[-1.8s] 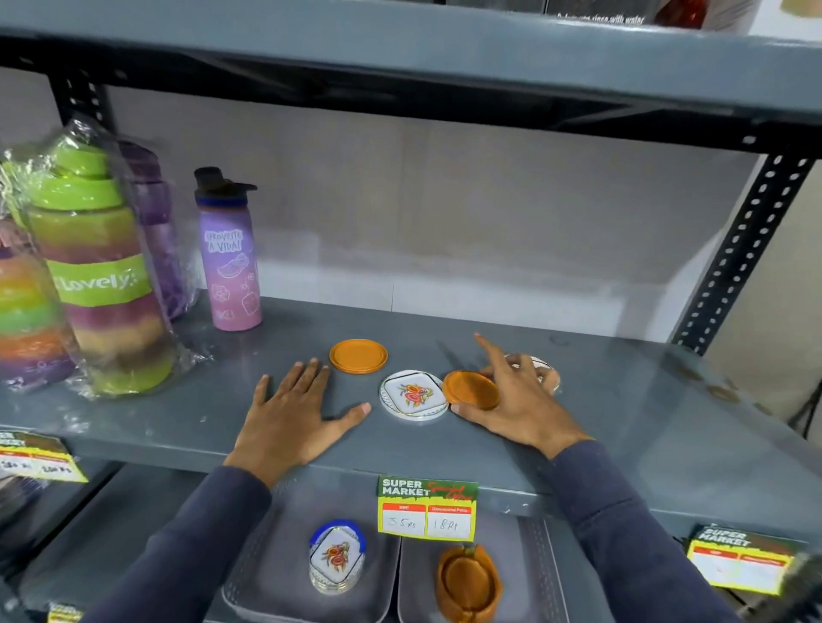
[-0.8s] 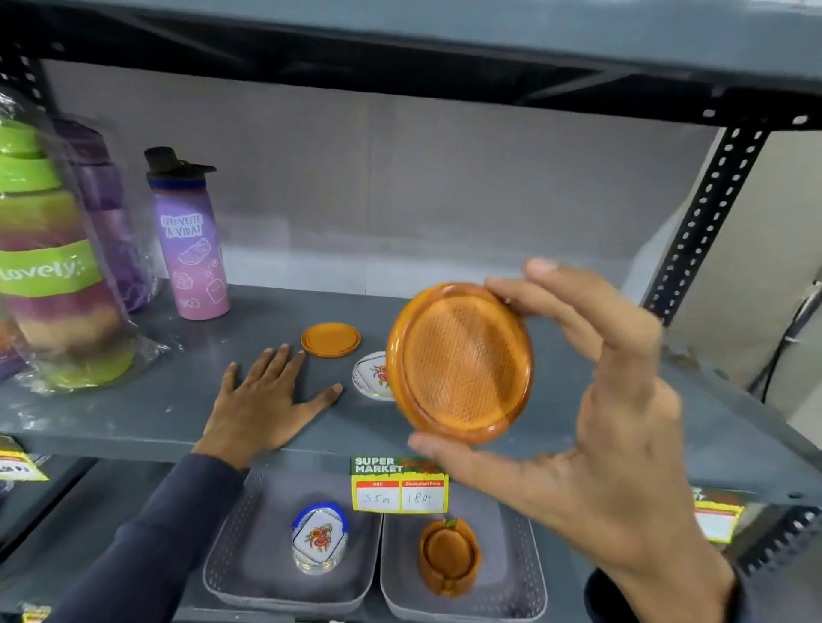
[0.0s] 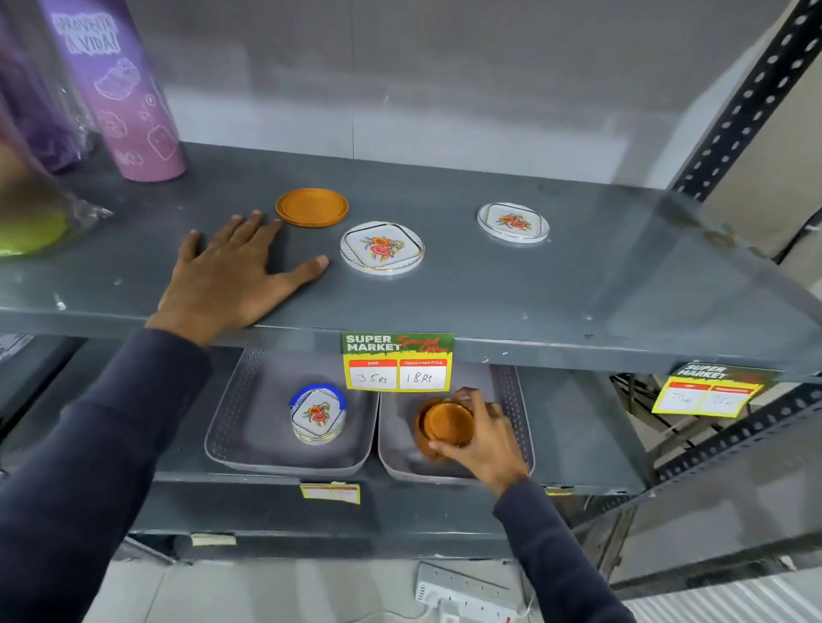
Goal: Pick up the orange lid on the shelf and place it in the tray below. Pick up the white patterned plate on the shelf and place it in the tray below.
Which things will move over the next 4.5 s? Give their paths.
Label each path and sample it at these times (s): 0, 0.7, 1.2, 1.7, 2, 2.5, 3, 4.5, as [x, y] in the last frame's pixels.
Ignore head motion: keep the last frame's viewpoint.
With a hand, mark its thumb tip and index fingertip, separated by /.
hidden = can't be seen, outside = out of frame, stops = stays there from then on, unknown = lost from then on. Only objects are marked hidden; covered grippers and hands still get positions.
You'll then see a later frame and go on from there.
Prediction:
white floral patterned plate: [381, 248] [381, 248] [381, 248] [381, 248] [374, 236] outside [272, 166] [314, 411]
left hand: [322, 261]/[277, 218] [323, 259]/[278, 218] [321, 259]/[277, 215] [319, 256]/[275, 211] [320, 256]/[275, 213] [313, 263]/[281, 207] [284, 267]/[266, 215] [311, 253]/[274, 216]
right hand: [426, 450]/[455, 399] [421, 442]/[442, 412] [463, 370]/[466, 365] [338, 270]/[398, 170] [339, 260]/[395, 170] unknown

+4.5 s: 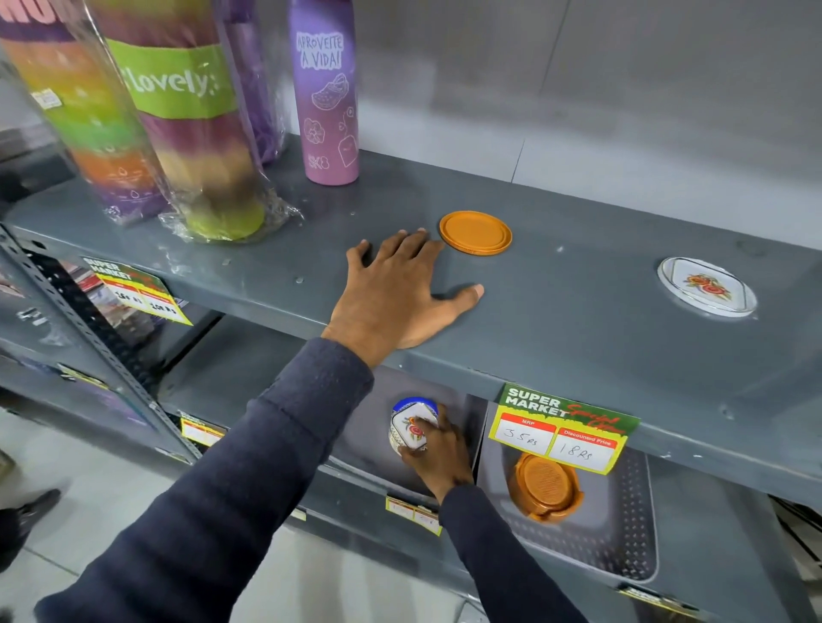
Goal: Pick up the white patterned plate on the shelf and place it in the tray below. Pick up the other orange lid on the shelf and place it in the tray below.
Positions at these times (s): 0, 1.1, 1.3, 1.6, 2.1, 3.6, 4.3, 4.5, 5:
orange round lid: [475, 233] [475, 233] [471, 229] [492, 171] hidden [596, 533] [552, 478] stops
right hand: [401, 446]/[414, 418] [443, 232]/[519, 145] [444, 249]/[502, 179] [454, 210]/[529, 113] unknown

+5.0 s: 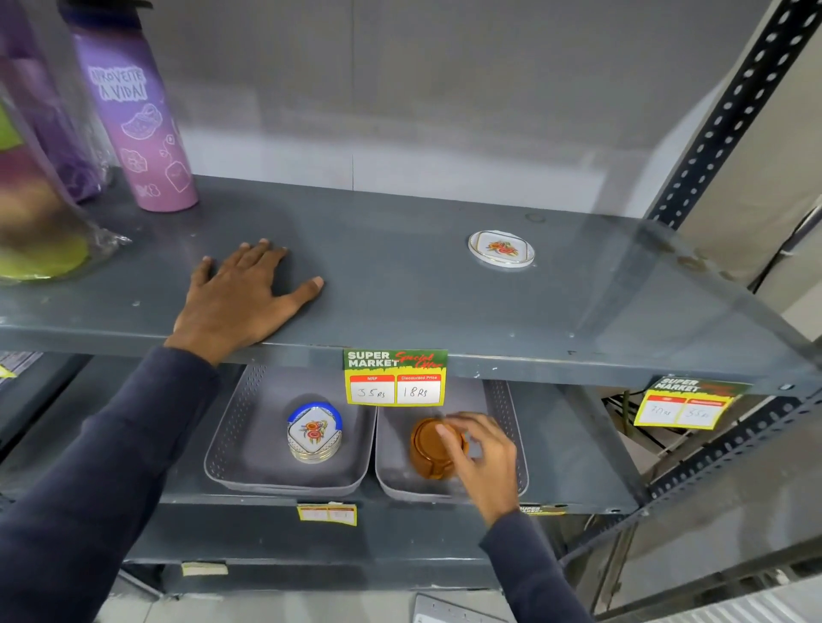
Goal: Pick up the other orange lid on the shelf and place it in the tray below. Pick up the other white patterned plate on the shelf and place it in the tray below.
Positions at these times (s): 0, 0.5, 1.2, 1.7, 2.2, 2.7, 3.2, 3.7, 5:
white floral patterned plate: [501, 249] [501, 249] [484, 195] [423, 232] [273, 325] [273, 470] [291, 443] [300, 434] [300, 422]
left hand: [318, 281]/[284, 248] [317, 281]/[283, 246] [316, 276]/[283, 242] [312, 276]/[285, 238] [301, 272]/[271, 241] [315, 280]/[282, 248] stops
right hand: [438, 427]/[444, 417] [497, 227]/[552, 177] [458, 232]/[526, 171] unknown

